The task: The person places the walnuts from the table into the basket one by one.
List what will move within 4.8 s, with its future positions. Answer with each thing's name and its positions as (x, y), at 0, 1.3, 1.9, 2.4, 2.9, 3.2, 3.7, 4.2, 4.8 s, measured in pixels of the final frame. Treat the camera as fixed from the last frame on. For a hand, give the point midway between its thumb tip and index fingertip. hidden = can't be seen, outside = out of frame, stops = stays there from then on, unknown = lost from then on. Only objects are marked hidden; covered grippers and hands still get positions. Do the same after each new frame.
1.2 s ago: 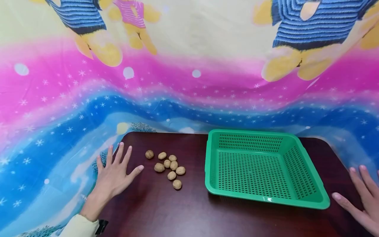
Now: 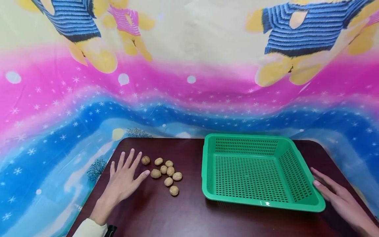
brown walnut: (156, 174) (156, 174) (156, 174) (156, 175) (155, 176) (155, 173) (167, 162) (187, 152) (214, 149)
green plastic basket: (257, 172) (246, 170) stops
left hand: (146, 162) (151, 162) (155, 167) (157, 174) (157, 175) (156, 173) (168, 162) (188, 151) (216, 149)
right hand: (316, 172) (300, 170) stops

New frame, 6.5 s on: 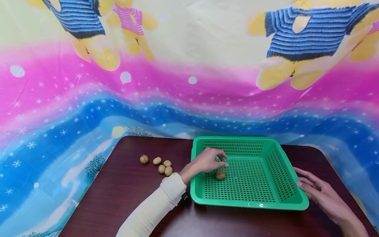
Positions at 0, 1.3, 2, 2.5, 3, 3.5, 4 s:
dark brown walnut: (144, 159) hidden (144, 159) (145, 158) (145, 153) (154, 146) (190, 143)
left hand: (230, 163) (168, 149) (144, 158) (145, 158) (145, 152) (154, 146) (192, 142)

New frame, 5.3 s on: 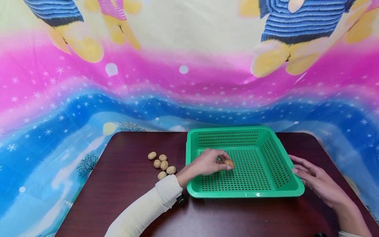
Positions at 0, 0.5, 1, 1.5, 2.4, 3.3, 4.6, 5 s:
dark brown walnut: (229, 164) (245, 191) stops
light tan walnut: (152, 155) (152, 155) (152, 155) (152, 155) (152, 155) (152, 159) (158, 150) (171, 146)
left hand: (233, 166) (233, 167) (231, 159) (194, 138) (151, 147) (154, 159) (161, 149) (174, 146)

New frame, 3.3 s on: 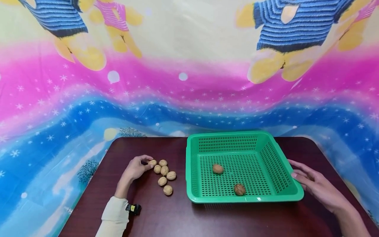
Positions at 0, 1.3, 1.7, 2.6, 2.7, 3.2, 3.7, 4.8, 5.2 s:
light tan walnut: (152, 163) (159, 154) (171, 150) (221, 160) (224, 161) (228, 170) (227, 175) (225, 194) (225, 194)
left hand: (154, 163) (161, 153) (174, 150) (225, 161) (227, 162) (233, 172) (232, 177) (210, 152) (180, 149)

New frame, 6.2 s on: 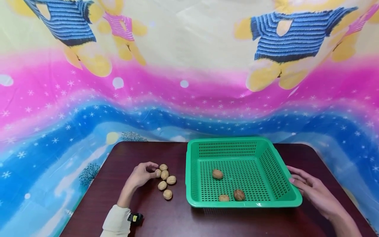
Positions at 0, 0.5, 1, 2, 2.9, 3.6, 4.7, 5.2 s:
light tan walnut: (158, 173) (158, 173) (158, 173) (195, 154) (227, 166) (229, 177) (232, 186) (232, 186)
left hand: (160, 171) (160, 173) (160, 172) (196, 153) (232, 166) (234, 179) (232, 169) (199, 155)

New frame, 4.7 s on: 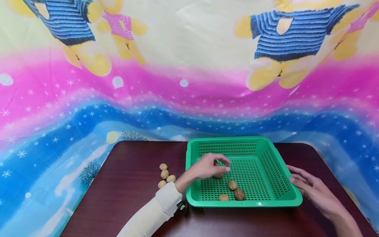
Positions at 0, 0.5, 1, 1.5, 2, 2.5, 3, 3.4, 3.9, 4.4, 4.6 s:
light tan walnut: (163, 167) (163, 167) (163, 167) (163, 167) (164, 167) (163, 165) (165, 160) (177, 153) (200, 151) (216, 149) (218, 150)
left hand: (232, 168) (199, 155) (172, 154) (164, 162) (165, 166) (164, 164) (167, 158) (180, 152) (203, 150) (220, 148) (222, 149)

